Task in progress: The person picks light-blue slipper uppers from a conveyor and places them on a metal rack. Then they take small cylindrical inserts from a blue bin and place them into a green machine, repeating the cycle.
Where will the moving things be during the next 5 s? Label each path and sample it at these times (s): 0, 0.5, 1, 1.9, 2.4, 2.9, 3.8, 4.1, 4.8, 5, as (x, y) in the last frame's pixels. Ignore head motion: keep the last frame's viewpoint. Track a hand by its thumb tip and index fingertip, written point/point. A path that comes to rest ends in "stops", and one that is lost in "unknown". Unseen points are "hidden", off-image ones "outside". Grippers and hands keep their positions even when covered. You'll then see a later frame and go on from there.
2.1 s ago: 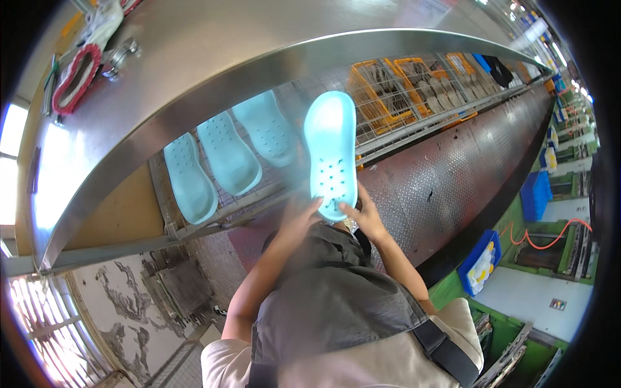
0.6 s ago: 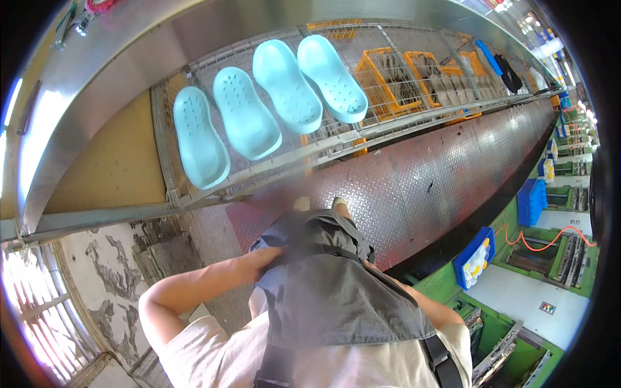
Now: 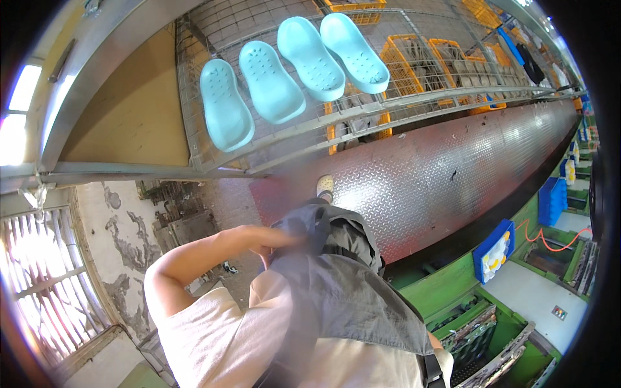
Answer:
light-blue slipper: (310, 58) (310, 58) (311, 66) (310, 135) (328, 170) (315, 169) (331, 81) (330, 83) (325, 69) (325, 69)
light-blue slipper: (225, 105) (225, 105) (211, 110) (229, 147) (255, 172) (230, 171) (219, 112) (223, 120) (224, 115) (224, 115)
left hand: (303, 240)/(294, 253) (225, 149)/(235, 150) (209, 139)/(207, 137) (207, 126)/(203, 112) (247, 169)/(226, 141) (221, 167)/(196, 169) (216, 92)/(191, 79) (246, 145)/(232, 128) (316, 185)/(323, 171) (326, 203)/(338, 193)
right hand: (393, 302)/(379, 314) (365, 307)/(360, 311) (334, 95)/(346, 94) (369, 191)/(383, 168) (368, 211)/(376, 194) (368, 206)/(365, 188) (366, 149)/(364, 144) (360, 137)/(359, 135) (365, 211)/(364, 211) (359, 276)/(355, 281)

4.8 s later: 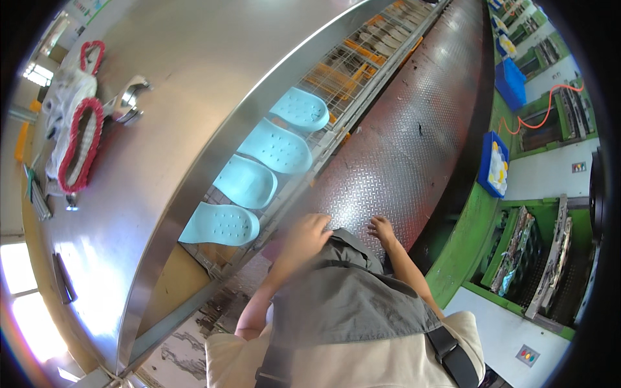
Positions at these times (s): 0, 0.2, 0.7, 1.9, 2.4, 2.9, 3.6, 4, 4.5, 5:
light-blue slipper: (274, 147) (274, 147) (274, 147) (257, 137) (254, 143) (269, 142) (242, 142) (242, 142) hidden hidden
left hand: (325, 237)/(324, 222) (341, 242)/(344, 228) (377, 239)/(379, 223) (236, 128)/(233, 128) (223, 114)/(212, 109) (255, 107)/(244, 99) (359, 167)/(358, 155) (399, 208)/(401, 196) (456, 149)/(458, 144) (480, 154)/(480, 152)
right hand: (372, 220)/(371, 219) (400, 269)/(399, 275) (380, 290)/(379, 293) (395, 284)/(392, 286) (406, 247)/(404, 247) (397, 268)/(397, 269) (392, 261)/(390, 263) (399, 278)/(395, 280) (451, 219)/(446, 221) (482, 201)/(482, 208)

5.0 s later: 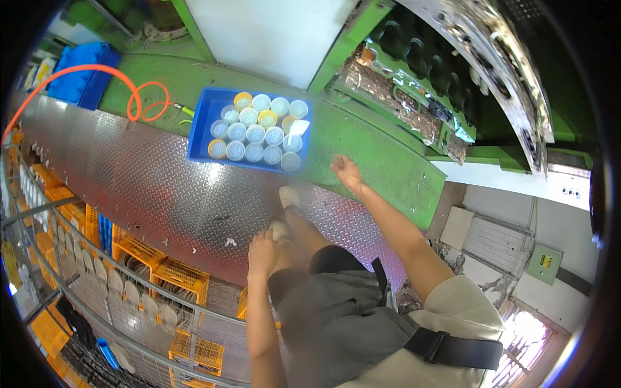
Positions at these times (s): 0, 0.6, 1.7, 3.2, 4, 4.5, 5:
small translucent plastic card: (299, 127) (311, 133) hidden (314, 150) stops
yellow cup: (290, 124) (290, 124) (290, 123) (449, 164) (475, 120) (472, 107) (444, 175)
yellow cup: (267, 119) (267, 119) (270, 119) (381, 178) (356, 195) (398, 177) (434, 174)
translucent white cup: (248, 116) (248, 116) (250, 116) (353, 168) (331, 192) (367, 174) (416, 155)
left hand: (278, 243)/(269, 230) (250, 160)/(248, 150) (260, 119)/(258, 114) (366, 170)/(359, 175) (347, 194)/(342, 200) (395, 173)/(388, 182) (433, 166)/(425, 168)
right hand: (330, 167)/(336, 157) (319, 131)/(323, 128) (304, 129)/(302, 125) (431, 174)/(451, 159) (472, 120)/(472, 109) (466, 120)/(467, 105) (431, 185)/(438, 155)

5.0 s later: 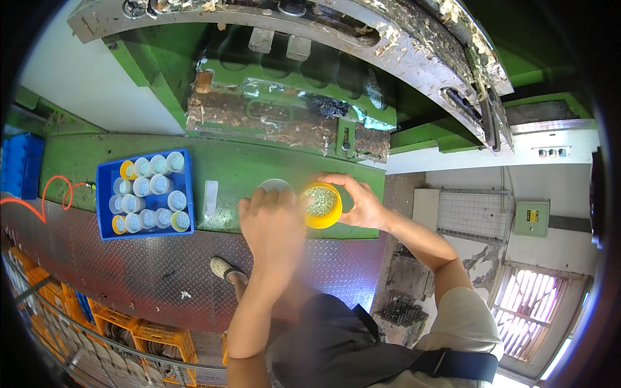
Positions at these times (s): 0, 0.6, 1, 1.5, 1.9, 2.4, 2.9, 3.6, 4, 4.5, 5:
yellow cup: (328, 206) (379, 84) (374, 81) (366, 77) (360, 74) (290, 124) (219, 188) (177, 181) (167, 181) stops
yellow cup: (319, 205) (365, 86) (357, 58) (353, 66) (350, 73) (337, 43) (226, 174) (180, 180) (168, 181) stops
translucent white cup: (275, 192) (246, 213) (238, 205) (311, 151) (338, 73) (330, 46) (233, 158) (183, 179) (172, 180) stops
lime-green air gun with orange hose: (92, 184) (92, 184) (92, 184) (92, 184) (92, 184) (92, 184) (92, 184) (92, 184) (92, 184) (89, 199) (102, 247)
left hand: (307, 199)/(290, 207) (266, 217)/(254, 227) (262, 215)/(256, 220) (328, 181)/(316, 166) (266, 224)/(260, 217) (195, 273)/(189, 267) (107, 244)/(100, 238) (100, 200)/(102, 194) (94, 200)/(95, 192) (84, 200)/(85, 195) (116, 259)/(121, 251)
right hand: (323, 217)/(320, 176) (377, 94)/(369, 74) (364, 56)/(357, 41) (320, 180)/(313, 135) (357, 84)/(352, 60) (342, 47)/(345, 31) (228, 183)/(243, 155) (184, 194)/(198, 171) (178, 218)/(177, 199) (119, 246)/(115, 239) (104, 252)/(113, 230)

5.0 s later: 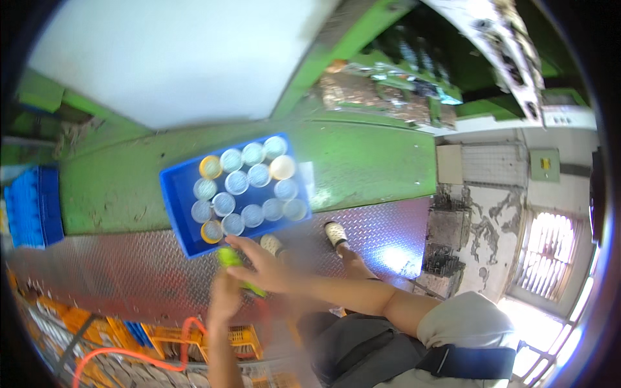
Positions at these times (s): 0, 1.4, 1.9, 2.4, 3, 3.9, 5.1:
translucent white cup: (205, 189) (205, 189) (205, 189) (205, 189) (207, 186) (423, 93) (374, 104)
translucent white cup: (237, 182) (237, 182) (237, 182) (238, 182) (246, 201) stops
translucent white cup: (259, 176) (259, 176) (259, 176) (260, 174) (265, 190) stops
lime-green air gun with orange hose: (236, 267) (409, 130) (145, 262) (137, 208) stops
left hand: (236, 274)/(237, 263) (437, 225)/(421, 215) (196, 283)/(187, 281) (252, 190)/(247, 188) (219, 185)/(201, 185) (378, 191)/(358, 168) (307, 232)/(292, 227)
right hand: (232, 272)/(231, 242) (411, 140)/(402, 125) (287, 192)/(284, 173) (267, 188)/(265, 182) (290, 202)/(282, 194) (408, 112)/(424, 84) (372, 118)/(377, 87)

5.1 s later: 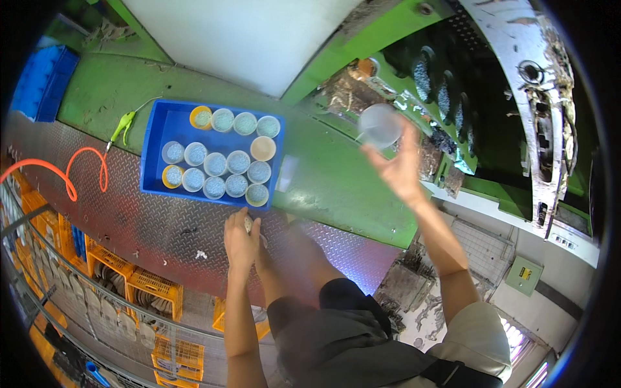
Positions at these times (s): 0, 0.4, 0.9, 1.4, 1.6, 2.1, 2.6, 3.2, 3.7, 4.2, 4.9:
translucent white cup: (379, 126) (224, 132) (279, 142) (261, 147) stops
translucent white cup: (268, 127) (268, 127) (268, 127) (268, 127) (268, 127) (268, 127) (318, 142) (434, 148) (459, 72) (447, 37) (449, 43)
translucent white cup: (244, 123) (244, 123) (244, 123) (244, 123) (244, 123) (246, 123) (240, 114) (323, 189) (347, 221) (312, 224) (343, 208)
translucent white cup: (222, 119) (222, 119) (222, 119) (222, 119) (222, 119) (224, 119) (213, 115) (293, 202) (320, 233) (291, 237) (317, 221)
left hand: (256, 221)/(245, 209) (199, 178)/(190, 169) (218, 154)/(213, 143) (236, 141)/(241, 125) (235, 137)/(238, 131) (229, 132)/(232, 128) (233, 128)/(233, 122) (308, 205)/(306, 198) (335, 238)/(336, 230) (306, 243)/(303, 235) (341, 235)/(343, 224)
right hand: (372, 141)/(392, 113) (219, 150)/(234, 121) (273, 153)/(302, 130) (293, 153)/(294, 130) (276, 140)/(266, 116) (278, 139)/(262, 118) (313, 160)/(332, 123) (430, 161)/(441, 123) (446, 78)/(466, 65) (450, 48)/(455, 29) (448, 55)/(460, 42)

